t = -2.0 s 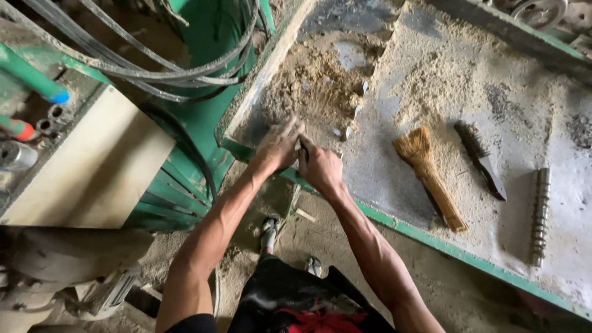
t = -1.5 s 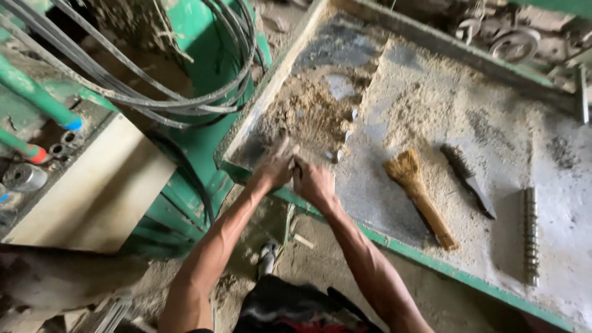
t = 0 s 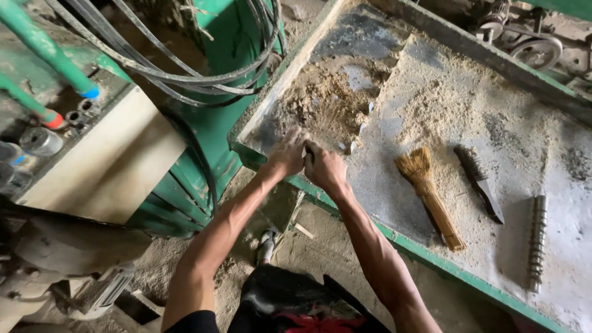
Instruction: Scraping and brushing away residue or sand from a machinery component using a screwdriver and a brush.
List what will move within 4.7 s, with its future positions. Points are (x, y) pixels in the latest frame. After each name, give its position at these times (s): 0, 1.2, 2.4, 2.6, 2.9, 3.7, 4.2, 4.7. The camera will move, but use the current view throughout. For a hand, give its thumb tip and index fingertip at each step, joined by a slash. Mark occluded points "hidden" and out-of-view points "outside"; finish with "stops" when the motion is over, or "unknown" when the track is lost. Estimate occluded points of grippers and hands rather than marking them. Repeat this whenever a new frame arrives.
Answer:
dark-handled wire brush: (306, 151) (310, 153) (312, 122) (311, 146) (309, 174) (300, 171) (304, 158) (310, 179)
left hand: (304, 152)/(304, 134) (304, 144)/(309, 130) (311, 114)/(315, 101) (306, 139)/(309, 121) (293, 169)/(302, 151) (295, 166)/(294, 147) (297, 137)/(296, 126) (303, 175)/(303, 158)
right hand: (310, 151)/(307, 143) (310, 156)/(310, 145) (316, 128)/(315, 113) (311, 152)/(312, 138) (309, 178)/(310, 160) (304, 179)/(301, 161) (305, 167)/(303, 156) (311, 190)/(309, 167)

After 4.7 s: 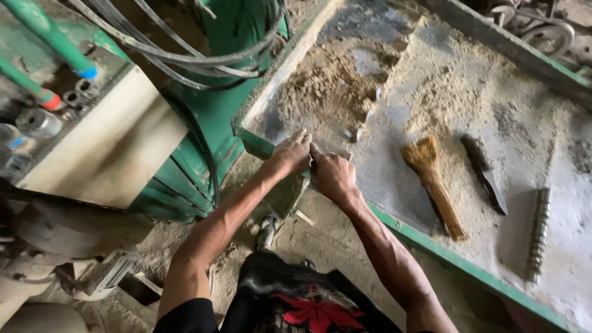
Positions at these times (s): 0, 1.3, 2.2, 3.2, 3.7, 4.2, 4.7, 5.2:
dark-handled wire brush: (311, 155) (307, 138) (311, 152) (312, 141) (316, 155) (313, 134) (314, 128) (324, 155)
left hand: (304, 153)/(305, 137) (295, 128)/(302, 111) (306, 149)/(307, 136) (307, 139)/(309, 123) (309, 155)/(309, 146) (306, 128)/(303, 128) (306, 133)/(308, 110) (319, 150)/(317, 141)
right hand: (311, 163)/(311, 141) (308, 137)/(307, 127) (311, 152)/(311, 138) (310, 141)/(309, 126) (317, 158)/(316, 146) (312, 135)/(313, 124) (314, 133)/(314, 122) (325, 159)/(321, 148)

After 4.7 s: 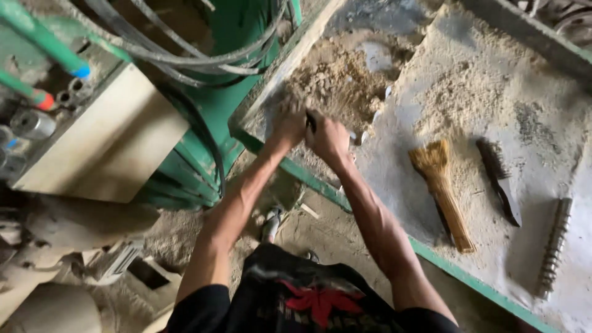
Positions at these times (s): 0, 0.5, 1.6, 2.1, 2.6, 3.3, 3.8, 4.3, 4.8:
dark-handled wire brush: (310, 120) (319, 149) (322, 109) (345, 139) (350, 135) (348, 123) (339, 120) (360, 138) (344, 126)
left hand: (302, 125)/(305, 100) (314, 143)/(314, 134) (327, 138)/(311, 112) (357, 143)/(349, 128) (361, 134)/(355, 141) (355, 121)/(348, 122) (347, 116)/(342, 118) (369, 133)/(365, 128) (356, 122)/(350, 124)
right hand: (309, 125)/(310, 114) (318, 153)/(315, 141) (324, 106)/(316, 102) (348, 140)/(348, 141) (352, 133)/(352, 137) (350, 124)/(349, 127) (337, 116)/(337, 118) (363, 137)/(365, 144) (345, 123)/(348, 130)

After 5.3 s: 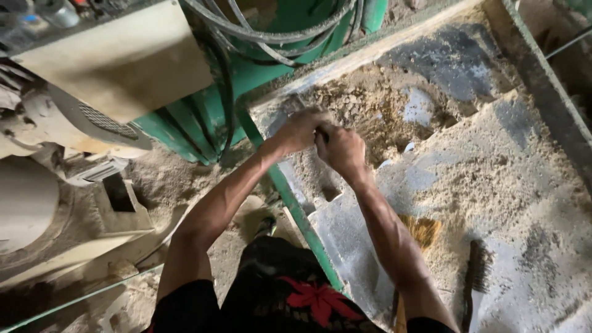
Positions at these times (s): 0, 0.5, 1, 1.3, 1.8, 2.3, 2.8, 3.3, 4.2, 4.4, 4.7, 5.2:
dark-handled wire brush: (320, 132) (346, 179) (345, 168) (353, 187) (340, 163) (331, 134) (347, 177) (328, 145) (341, 161) (344, 166) (341, 145) (340, 152)
left hand: (329, 133)/(326, 139) (357, 181)/(349, 181) (356, 168)/(347, 170) (357, 184)/(353, 183) (355, 163)/(344, 162) (339, 135)/(336, 139) (350, 175)/(353, 169) (345, 146)/(335, 145) (350, 160)/(343, 160) (356, 166)/(349, 164) (353, 140)/(348, 139) (350, 144)/(344, 146)
right hand: (323, 132)/(323, 133) (347, 180)/(348, 186) (344, 169)/(343, 171) (350, 186)/(351, 191) (340, 164)/(340, 171) (333, 132)/(331, 142) (347, 178)/(345, 182) (330, 145)/(327, 147) (340, 163)/(339, 168) (343, 167)/(344, 178) (341, 146)/(340, 152) (340, 150)/(338, 157)

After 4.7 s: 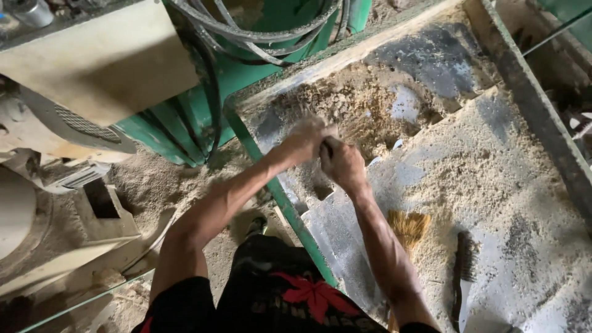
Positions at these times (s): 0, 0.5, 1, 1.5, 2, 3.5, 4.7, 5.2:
dark-handled wire brush: (326, 145) (325, 151) (333, 165) (328, 146) (319, 149) (314, 125) (324, 196) (325, 202)
left hand: (338, 140)/(333, 139) (335, 144)/(329, 146) (342, 162)/(338, 161) (338, 141)/(329, 143) (332, 145)/(324, 149) (325, 124)/(318, 128) (328, 199)/(328, 189) (327, 199)/(328, 189)
right hand: (326, 146)/(325, 152) (325, 150)/(323, 157) (334, 165)/(332, 175) (330, 146)/(328, 152) (320, 148)/(318, 150) (316, 134)/(315, 136) (326, 201)/(326, 209) (325, 206)/(324, 205)

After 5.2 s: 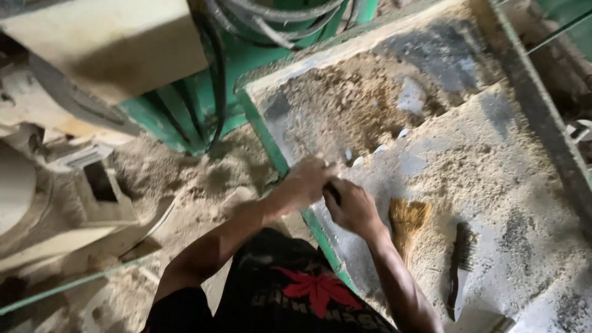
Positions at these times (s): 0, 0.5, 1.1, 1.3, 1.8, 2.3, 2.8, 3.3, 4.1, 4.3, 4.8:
dark-handled wire brush: (328, 187) (331, 201) (331, 182) (334, 187) (334, 189) (330, 177) (333, 183) (334, 196) (330, 183) (326, 165) (329, 177)
left hand: (330, 185)/(332, 175) (329, 200)/(328, 181) (327, 180)/(327, 167) (329, 190)/(334, 163) (327, 185)/(331, 162) (323, 190)/(323, 154) (325, 185)/(327, 166) (327, 195)/(328, 172) (321, 183)/(325, 159) (316, 165)/(319, 143) (319, 174)/(322, 153)
right hand: (329, 191)/(328, 190) (330, 207)/(330, 193) (330, 187)/(331, 174) (332, 192)/(335, 179) (334, 190)/(333, 180) (328, 182)/(329, 172) (330, 184)/(331, 175) (330, 197)/(332, 185) (327, 186)/(329, 176) (324, 167)/(324, 156) (327, 179)/(327, 171)

